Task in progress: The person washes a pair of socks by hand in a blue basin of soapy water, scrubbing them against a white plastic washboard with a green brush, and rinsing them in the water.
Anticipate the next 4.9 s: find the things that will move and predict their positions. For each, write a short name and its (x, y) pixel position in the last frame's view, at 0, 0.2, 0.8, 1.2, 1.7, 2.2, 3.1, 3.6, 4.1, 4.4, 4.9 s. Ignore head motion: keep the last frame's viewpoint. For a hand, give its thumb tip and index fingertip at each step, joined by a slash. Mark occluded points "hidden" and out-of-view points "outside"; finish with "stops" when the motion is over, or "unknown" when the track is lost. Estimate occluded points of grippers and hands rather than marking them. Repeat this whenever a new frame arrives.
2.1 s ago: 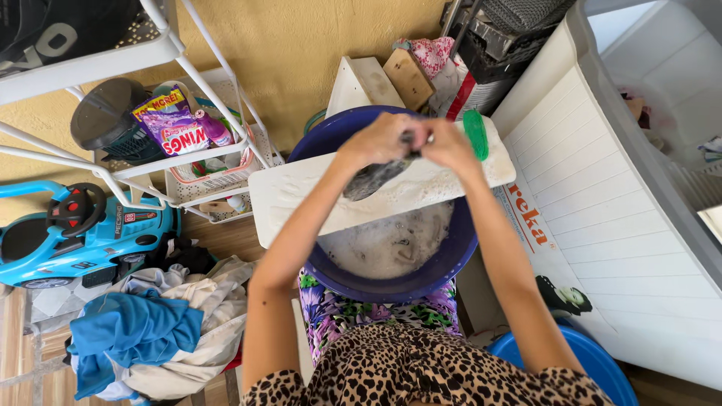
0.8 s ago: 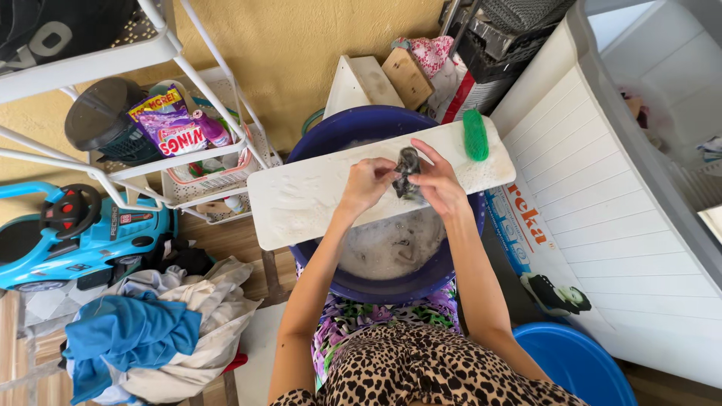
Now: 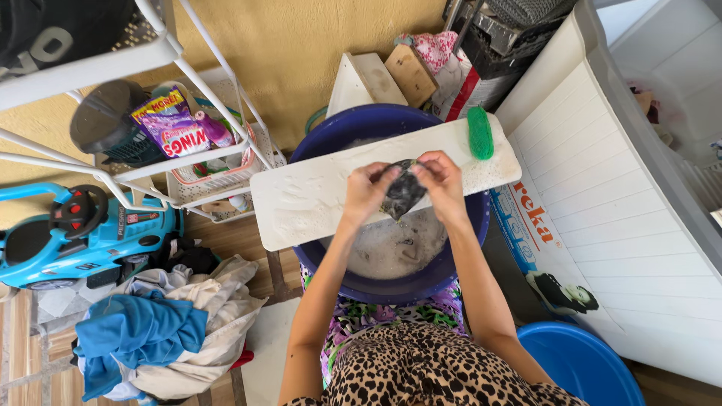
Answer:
black sock: (403, 188) (409, 184) (395, 178) (409, 177) (372, 185) (370, 183) (383, 178) (373, 184) (383, 176) (393, 172) (378, 178)
green scrub brush: (481, 133) (481, 133) (481, 133) (481, 133) (473, 124) (378, 164) (471, 132) (467, 151) stops
left hand: (399, 175)/(393, 168) (390, 164)/(397, 165) (392, 157)/(398, 156) (376, 177)/(384, 185) (340, 179)/(322, 174) (333, 176)/(326, 179) (335, 178)/(325, 176) (339, 180)/(335, 183) (376, 171)/(370, 165) (365, 153)/(372, 156) (362, 152)/(374, 156)
right hand: (416, 169)/(420, 160) (427, 165)/(433, 159) (410, 167)/(408, 160) (442, 154)/(440, 150) (459, 144)/(474, 115) (383, 191)/(383, 157) (457, 158)/(470, 132) (409, 158)/(413, 157) (388, 171)/(376, 164) (400, 157)/(392, 151) (392, 164)/(388, 169)

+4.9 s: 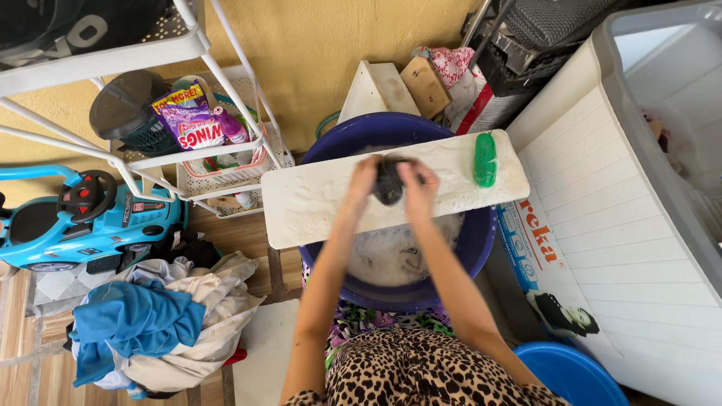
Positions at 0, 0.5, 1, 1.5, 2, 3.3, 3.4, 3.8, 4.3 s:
black sock: (389, 180) (399, 173) (393, 174) (404, 199) (397, 179) (416, 197) (410, 194) (406, 182) (400, 179)
left hand: (375, 153)/(386, 158) (399, 164)/(401, 168) (395, 125)/(385, 128) (399, 173)/(395, 177) (364, 149)/(362, 162) (413, 194)/(408, 204) (404, 200)/(399, 205) (382, 169)/(382, 177) (398, 163)/(408, 170)
right hand: (405, 167)/(401, 172) (414, 144)/(413, 155) (391, 194)/(406, 167) (404, 179)/(406, 180) (429, 172)/(431, 164) (467, 117)/(473, 138) (464, 127)/(468, 137) (422, 173)/(420, 169) (400, 167)/(403, 185)

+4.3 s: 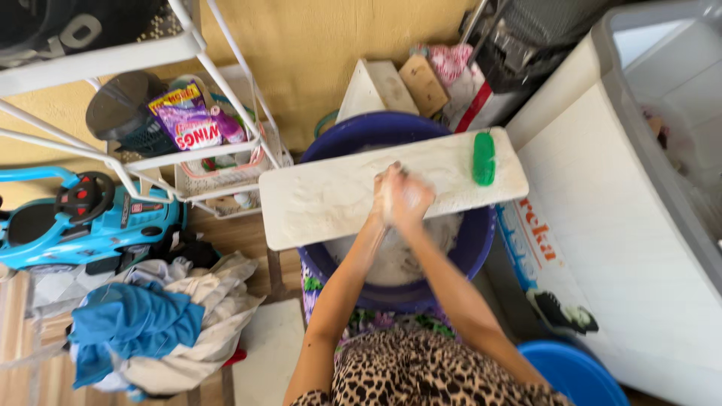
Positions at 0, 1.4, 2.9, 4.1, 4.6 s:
black sock: (398, 180) hidden (379, 242) (413, 173) (404, 201)
left hand: (396, 165)/(406, 171) (374, 255)/(372, 231) (386, 243)/(380, 239) (391, 151)/(415, 165) (393, 168)/(407, 175)
right hand: (397, 168)/(401, 186) (388, 237)/(389, 225) (388, 222)/(382, 220) (404, 160)/(396, 170) (405, 180)/(399, 182)

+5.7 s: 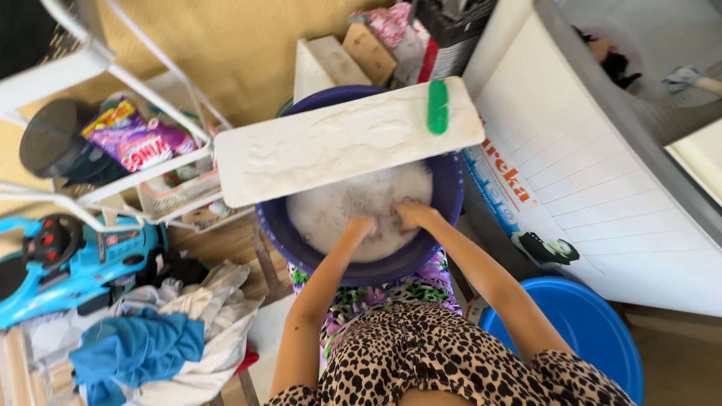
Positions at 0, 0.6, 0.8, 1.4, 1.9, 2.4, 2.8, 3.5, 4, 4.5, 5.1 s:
white sock: hidden (418, 178) (405, 186) (345, 161) (347, 152) (347, 142) (337, 157) (337, 156) (357, 171) (343, 177) (346, 177)
green scrub brush: (438, 107) (438, 107) (438, 107) (438, 107) (438, 107) (438, 107) (438, 107) (446, 107) (310, 172) (423, 128) (443, 136)
white plastic washboard: (350, 141) (350, 141) (350, 141) (350, 141) (350, 141) (350, 141) (350, 141) (356, 149) (353, 171) stops
left hand: (384, 230)/(379, 212) (375, 214)/(366, 195) (385, 179)/(383, 165) (291, 123)/(298, 125) (307, 157)/(291, 153) (276, 131)/(269, 129) (289, 154)/(277, 134) (258, 165)/(234, 181) (314, 188)/(300, 168) (318, 184)/(299, 167) (323, 185)/(304, 166)
right hand: (394, 225)/(391, 205) (422, 158)/(408, 162) (410, 159)/(392, 171) (402, 185)/(405, 175) (396, 149)/(396, 139) (417, 119)/(409, 119) (382, 145)/(392, 133) (442, 124)/(457, 91) (326, 179)/(321, 152) (419, 133)/(425, 108) (398, 141)/(404, 136)

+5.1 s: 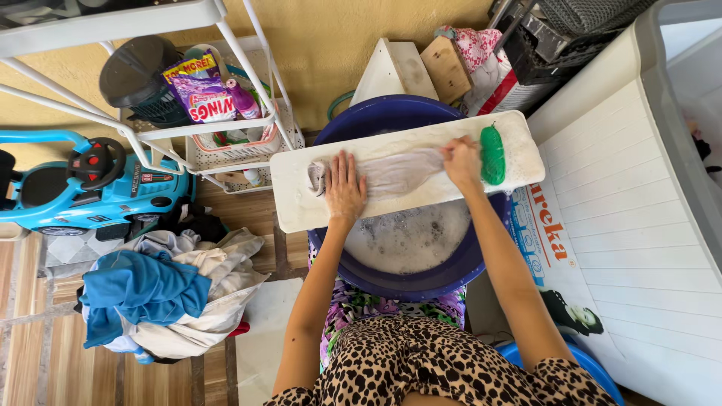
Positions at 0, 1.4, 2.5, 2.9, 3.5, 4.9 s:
white sock: (384, 174) (385, 173) (388, 175) (378, 177) (360, 181) (369, 174)
green scrub brush: (492, 156) (436, 142) (481, 135) (399, 162) (490, 152) (490, 152)
left hand: (363, 176)/(348, 154) (342, 176)/(330, 155) (357, 184)/(366, 173) (378, 171)/(368, 146) (397, 179)/(401, 161) (416, 172)/(418, 160)
right hand: (445, 150)/(452, 147) (430, 151)/(433, 127) (471, 152)/(487, 124) (399, 181)/(403, 152) (438, 171)/(440, 165) (445, 170)/(445, 166)

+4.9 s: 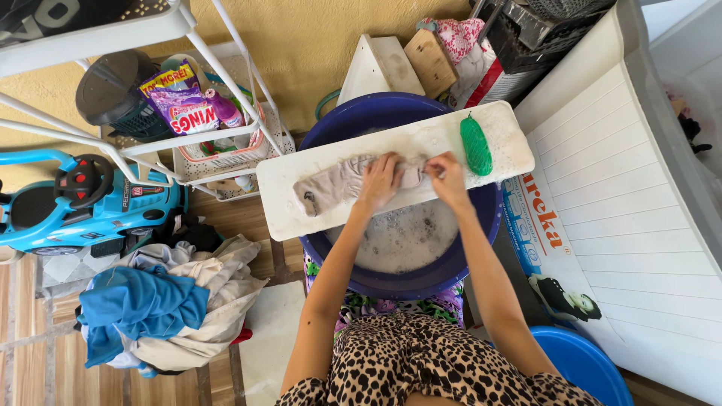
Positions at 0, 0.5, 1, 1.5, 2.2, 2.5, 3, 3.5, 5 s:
white sock: (355, 179) (358, 183) (360, 185) (359, 183) (366, 182) (375, 179) (392, 177) (404, 194) (417, 185)
green scrub brush: (475, 145) (464, 132) (478, 149) (434, 149) (474, 152) stops
left hand: (402, 174)/(402, 162) (409, 184)/(393, 150) (409, 191)/(377, 147) (409, 193)/(375, 146) (298, 203)/(310, 186) (310, 201)/(315, 192) (378, 185)/(382, 180) (386, 180)/(389, 183) (386, 175)/(398, 172)
right hand: (430, 170)/(429, 167) (451, 142)/(466, 115) (461, 161)/(466, 138) (426, 165)/(428, 151) (434, 166)/(434, 153) (347, 201)/(348, 187) (394, 194)/(391, 179) (413, 204)/(404, 189) (425, 187)/(425, 172)

